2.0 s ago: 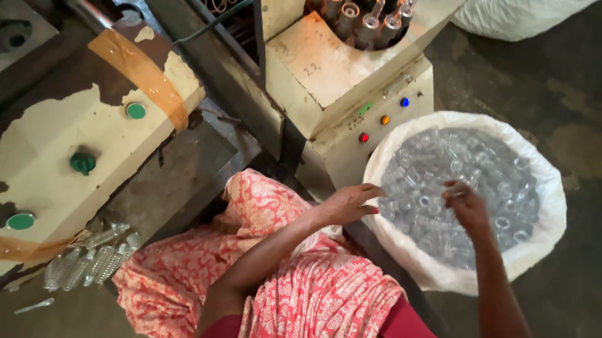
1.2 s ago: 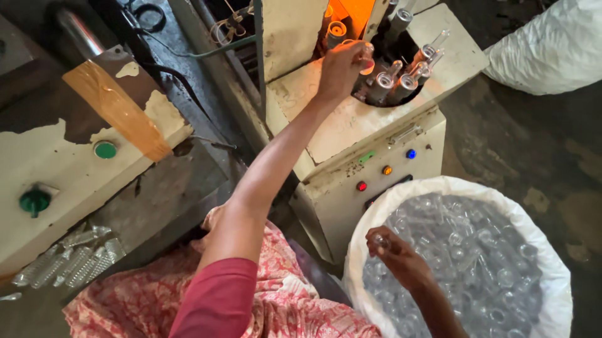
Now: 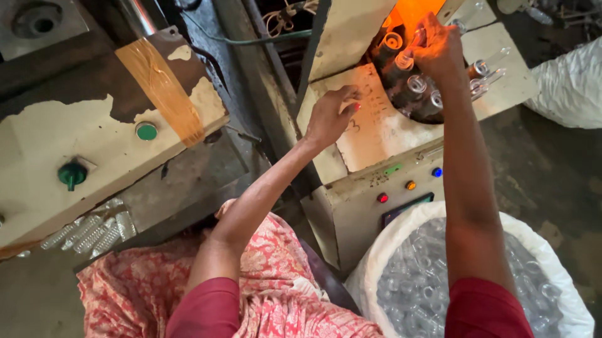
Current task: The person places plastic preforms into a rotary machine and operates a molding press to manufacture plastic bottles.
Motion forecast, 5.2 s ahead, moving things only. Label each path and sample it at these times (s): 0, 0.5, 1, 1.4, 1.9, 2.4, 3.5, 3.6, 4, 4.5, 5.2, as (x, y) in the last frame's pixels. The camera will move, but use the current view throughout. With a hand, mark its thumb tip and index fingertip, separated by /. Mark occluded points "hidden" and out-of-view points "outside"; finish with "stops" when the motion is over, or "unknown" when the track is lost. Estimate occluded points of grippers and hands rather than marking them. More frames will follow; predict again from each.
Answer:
white sack of preforms: (466, 286) (466, 286) (466, 286) (464, 297) (463, 291) (452, 292) (431, 267) (429, 265) (419, 269) (444, 259) (451, 259)
clear plastic preform: (416, 43) (400, 59) hidden hidden hidden hidden hidden hidden hidden hidden hidden
left hand: (356, 108)/(356, 91) (368, 179)/(377, 169) (381, 238)/(385, 229) (383, 242)/(381, 243) (371, 227)/(372, 232) (384, 217)/(373, 196) (402, 181)/(393, 177) (401, 181)/(394, 182) (363, 198)/(354, 200) (370, 323)/(401, 303) (386, 324)/(386, 325)
right hand: (410, 46)/(417, 36) (395, 60)/(402, 48) (459, 136)/(468, 130) (365, 337)/(378, 307) (395, 320)/(381, 304) (390, 195)/(393, 194) (502, 202)/(505, 192) (514, 234)/(520, 233) (530, 254)/(529, 249) (543, 311)/(537, 319) outside/(462, 332)

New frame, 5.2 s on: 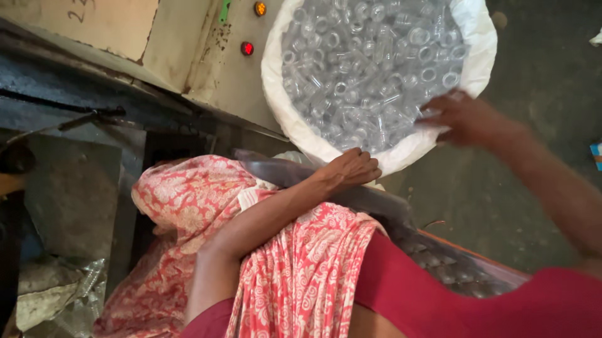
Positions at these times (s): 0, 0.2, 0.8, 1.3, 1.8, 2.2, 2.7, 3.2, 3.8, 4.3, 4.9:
white sack of preforms: (376, 70) (381, 71) (388, 87) (395, 82) (399, 87) stops
clear plastic preform: hidden hidden hidden hidden hidden (393, 111) (233, 98) (161, 175) (130, 120) outside outside
clear plastic preform: hidden hidden hidden hidden hidden hidden (327, 143) outside outside stops
left hand: (367, 173)/(367, 173) (336, 170)/(355, 159) (331, 177)/(334, 169) (327, 164)/(332, 162) (324, 182)/(326, 174) (358, 152)/(352, 133) (251, 102)/(251, 98) (172, 181)/(171, 168) (133, 122)/(121, 106) outside (138, 26)/outside
right hand: (439, 140)/(420, 123) (450, 150)/(434, 140) (437, 178)/(438, 152) (391, 192)/(389, 184) (385, 161)/(377, 147) (395, 120)/(390, 116) (339, 158)/(319, 133) outside outside (366, 21)/(365, 6) outside

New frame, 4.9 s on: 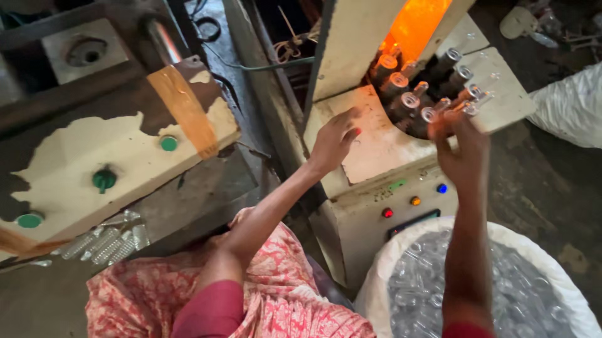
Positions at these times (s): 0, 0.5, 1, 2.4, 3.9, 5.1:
clear plastic preform: hidden hidden (282, 177) (7, 86) hidden hidden
left hand: (358, 132)/(359, 108) (329, 127)/(337, 122) (264, 180)/(275, 188) (22, 90)/(22, 87) (43, 225)/outside (215, 263)/(218, 246)
right hand: (437, 129)/(439, 125) (402, 89)/(392, 83) (416, 54)/(422, 47) (94, 50)/(83, 52) (178, 147)/(152, 103) (447, 282)/(467, 271)

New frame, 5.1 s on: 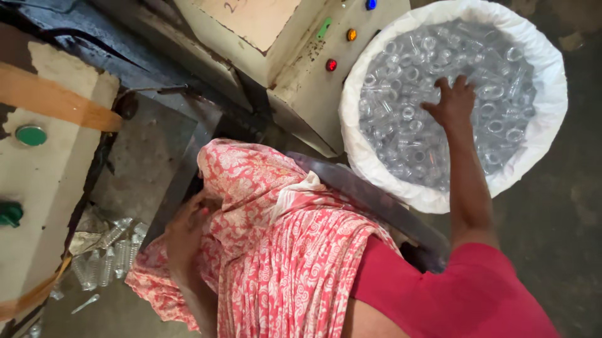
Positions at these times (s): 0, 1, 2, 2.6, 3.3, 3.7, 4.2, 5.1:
clear plastic preform: hidden (291, 131) outside outside hidden hidden hidden hidden
clear plastic preform: hidden (296, 147) (213, 168) (221, 126) outside outside hidden hidden
left hand: (203, 210)/(196, 195) (306, 154)/(294, 123) (225, 169)/(215, 155) (235, 134)/(190, 93) (237, 181)/(221, 156) (246, 177)/(239, 151) (248, 188)/(248, 168) (269, 186)/(275, 168)
right hand: (423, 106)/(437, 85) (307, 136)/(302, 131) outside (227, 116)/(216, 115) outside outside outside (425, 107)/(433, 91)

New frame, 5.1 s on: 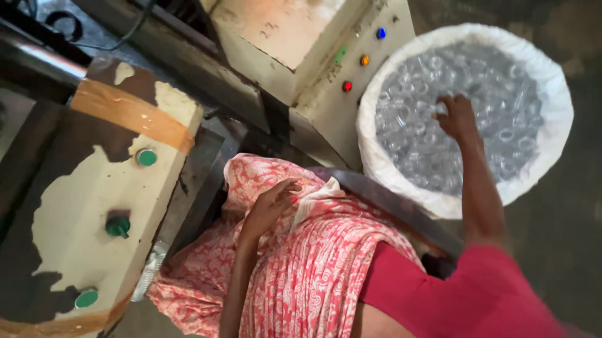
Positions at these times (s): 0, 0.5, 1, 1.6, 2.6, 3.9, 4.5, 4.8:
clear plastic preform: hidden (292, 166) (290, 156) (297, 154) hidden hidden hidden hidden
left hand: (290, 198)/(294, 180) (291, 166)/(294, 151) (283, 167)/(277, 151) (300, 171)/(278, 132) (236, 215)/(230, 201) (258, 206)/(256, 194) (256, 176)/(257, 165) (260, 117)/(261, 105)
right hand: (432, 116)/(438, 101) (301, 188)/(287, 173) (292, 158)/(283, 141) (305, 159)/(290, 149) outside outside outside outside

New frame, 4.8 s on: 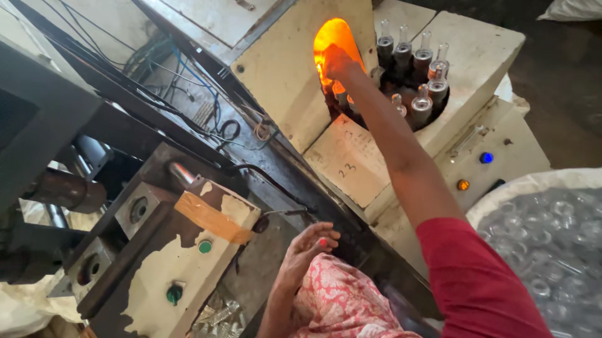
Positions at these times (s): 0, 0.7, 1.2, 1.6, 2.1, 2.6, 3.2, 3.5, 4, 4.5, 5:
clear plastic preform: hidden (332, 158) (284, 258) (256, 294) outside (87, 256) (103, 244) (89, 255) (92, 264) stops
clear plastic preform: hidden hidden hidden (367, 93) (275, 188) (152, 180) (154, 184) (143, 191) (151, 195) stops
left hand: (324, 240)/(330, 226) (326, 167)/(334, 161) (273, 268)/(287, 255) (244, 305)/(258, 289) outside (76, 260)/(63, 254) (97, 249)/(101, 246) (104, 257)/(86, 253) (137, 302)/(104, 294) outside/(106, 328) outside/(113, 327)
right hand: (328, 59)/(324, 43) (346, 103)/(343, 97) (338, 30)/(340, 27) (362, 117)/(359, 103) (277, 217)/(263, 204) (137, 188)/(120, 192) (135, 199)/(124, 204) (124, 222)/(118, 211) (177, 230)/(160, 207) (207, 243)/(181, 216) (205, 245)/(175, 218)

